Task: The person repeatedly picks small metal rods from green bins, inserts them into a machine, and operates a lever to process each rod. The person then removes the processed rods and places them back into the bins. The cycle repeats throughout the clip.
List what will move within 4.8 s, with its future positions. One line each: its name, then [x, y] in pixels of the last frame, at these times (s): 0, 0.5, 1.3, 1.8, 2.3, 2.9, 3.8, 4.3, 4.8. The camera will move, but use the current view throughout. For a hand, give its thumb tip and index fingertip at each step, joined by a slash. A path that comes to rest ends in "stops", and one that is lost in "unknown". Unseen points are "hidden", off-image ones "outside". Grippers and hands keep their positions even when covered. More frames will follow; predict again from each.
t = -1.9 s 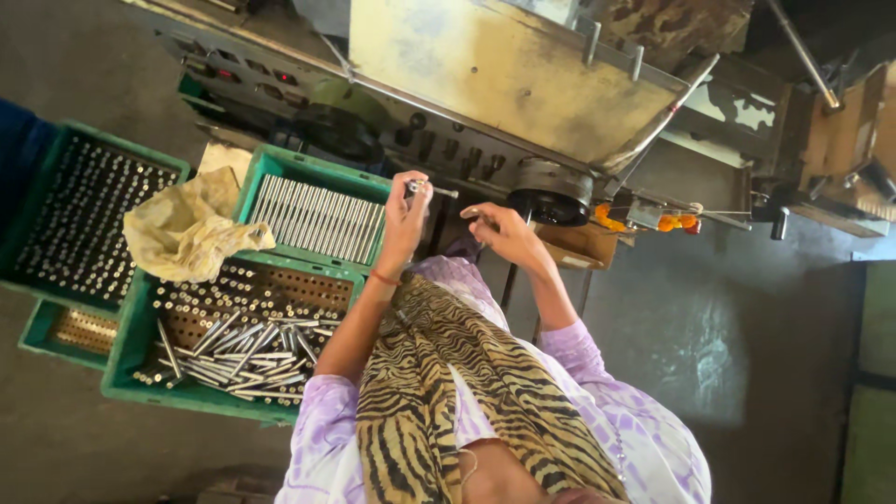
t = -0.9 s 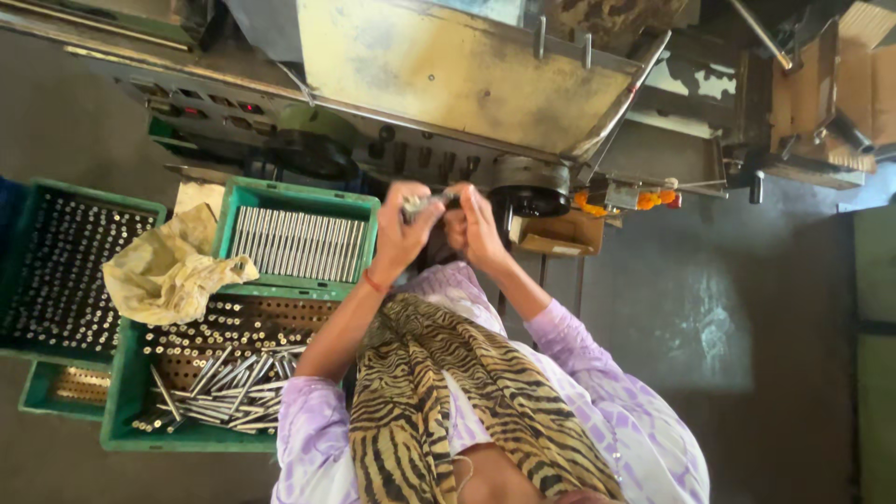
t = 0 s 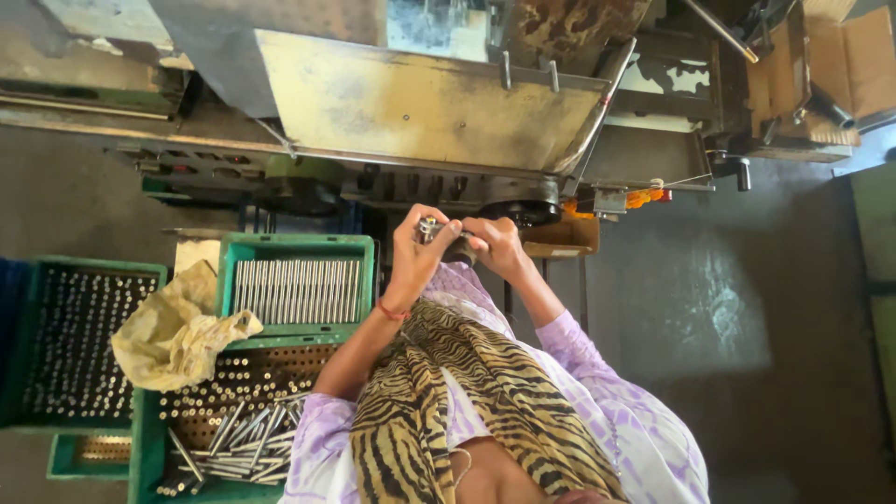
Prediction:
steel rod: [426, 228] [455, 114] [507, 79] [516, 56] outside outside outside outside hidden
steel rod: hidden hidden outside outside outside outside outside [410, 73] [345, 202]
ring clamp with screw (lathe dog): [430, 228] [460, 112] [510, 76] [521, 50] outside outside outside outside hidden
ring clamp with screw (lathe dog): hidden hidden outside outside outside outside outside [393, 37] [322, 185]
long metal lever: [721, 31] [721, 31] [721, 31] [721, 31] [695, 12] [691, 19] [708, 16] stops
small metal wrench: [466, 235] [524, 149] [543, 98] [548, 97] hidden hidden hidden hidden [558, 49]
left hand: [459, 224]/[448, 222] [483, 110]/[475, 118] [538, 81]/[524, 78] [544, 50]/[534, 48] outside outside outside [408, 46]/[406, 66] [303, 181]/[320, 181]
right hand: [467, 241]/[464, 227] [528, 148]/[525, 150] [544, 98]/[541, 95] [537, 88]/[541, 73] outside/[744, 16] [747, 13]/[737, 47] [727, 114]/[713, 130] [633, 164]/[627, 175] [539, 48]/[551, 64]

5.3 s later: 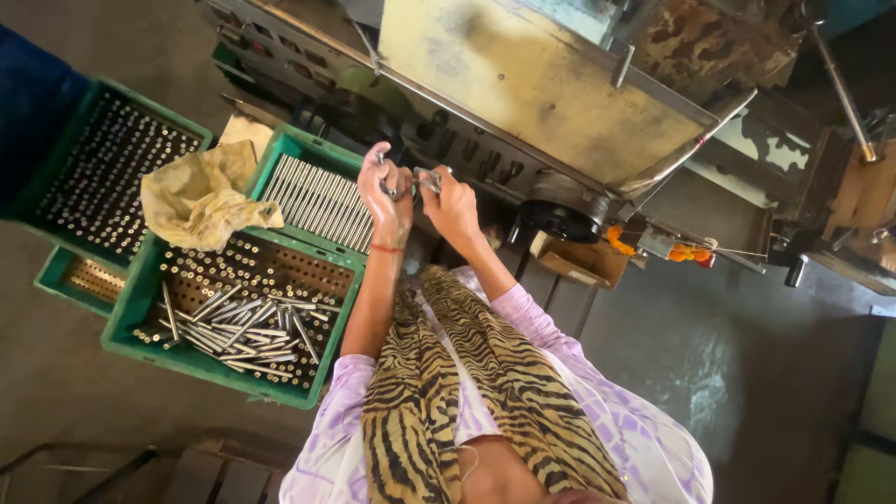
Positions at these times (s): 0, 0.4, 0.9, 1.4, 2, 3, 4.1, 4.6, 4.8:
steel rod: [389, 185] [385, 195] [371, 218] [365, 200] [359, 229] [300, 217] hidden hidden hidden
steel rod: hidden hidden hidden hidden hidden hidden [284, 292] [288, 294] [339, 245]
ring clamp with screw (lathe dog): [392, 183] [390, 193] [355, 191] [366, 200] [359, 229] [452, 196] [470, 225] [440, 227] [411, 221]
small metal wrench: [427, 182] [424, 199] [675, 76] hidden hidden hidden hidden hidden hidden
left hand: [384, 164]/[389, 148] [366, 168]/[369, 160] [371, 172]/[374, 180] [391, 177]/[388, 203] [385, 205]/[364, 227] [293, 203]/[283, 198] [314, 314]/[309, 291] [302, 287]/[304, 273] [343, 243]/[337, 224]
right hand: [420, 178]/[429, 185] [422, 187]/[427, 197] [663, 64]/[684, 72] [417, 183]/[417, 200] [395, 192]/[390, 207] [493, 202]/[492, 198] [493, 236]/[493, 228] [467, 233]/[467, 223] [443, 225]/[442, 215]

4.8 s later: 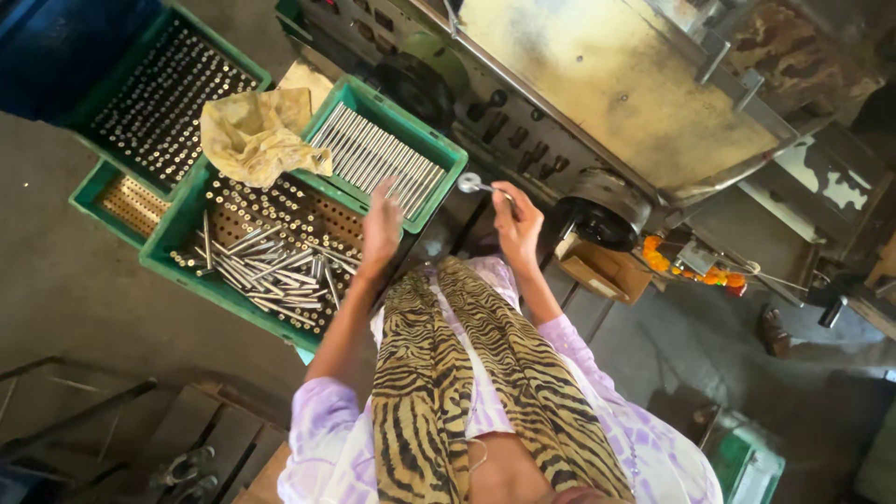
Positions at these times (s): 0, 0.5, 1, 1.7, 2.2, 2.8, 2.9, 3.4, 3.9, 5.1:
steel rod: [389, 199] [492, 170] [505, 194] [528, 186] [529, 220] [540, 199] [543, 200] [510, 127] outside outside
ring clamp with screw (lathe dog): [470, 183] [501, 168] [506, 194] [530, 185] [553, 183] [545, 193] [547, 195] [512, 125] outside outside
small metal wrench: hidden hidden hidden hidden [579, 224] [579, 228] [574, 232] [694, 187] hidden hidden
left hand: [394, 198]/[391, 178] [509, 183]/[507, 155] [524, 209]/[513, 196] [555, 196]/[546, 185] [570, 192]/[565, 186] [572, 203]/[561, 199] [569, 203]/[562, 199] [534, 137]/[523, 126] outside outside
right hand: [498, 195]/[497, 186] [527, 189]/[529, 178] [545, 192]/[526, 214] [561, 214]/[561, 206] [579, 244]/[579, 246] [581, 242]/[586, 252] [576, 243]/[581, 253] [676, 170]/[682, 182] outside outside

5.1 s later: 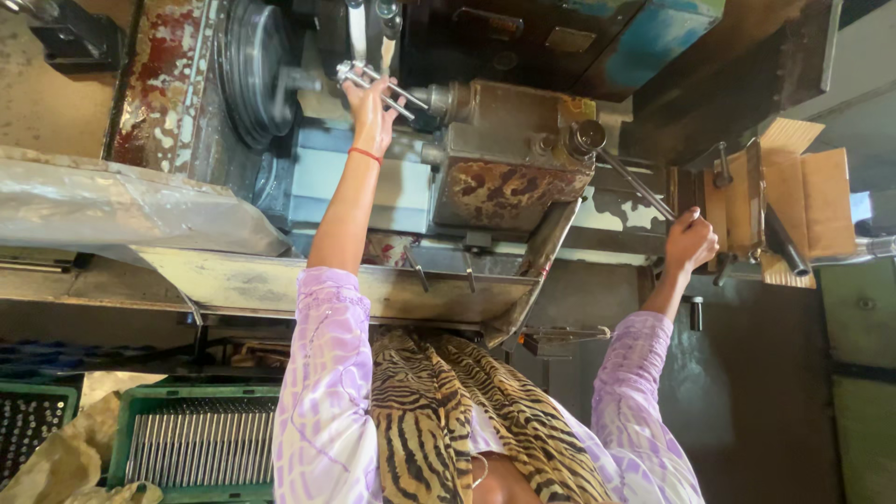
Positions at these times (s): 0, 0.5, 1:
steel rod: [384, 97] [353, 102] [355, 100]
steel rod: [395, 88] [358, 90] [362, 89]
ring clamp with screw (lathe dog): [346, 73] [312, 92] [313, 91]
ring clamp with screw (lathe dog): [358, 67] [324, 83] [322, 81]
left hand: [386, 70]/[359, 56] [356, 74]/[319, 69] [355, 71]/[318, 65]
right hand: [698, 198]/[688, 218] [689, 204]/[681, 224] [687, 223]/[691, 224]

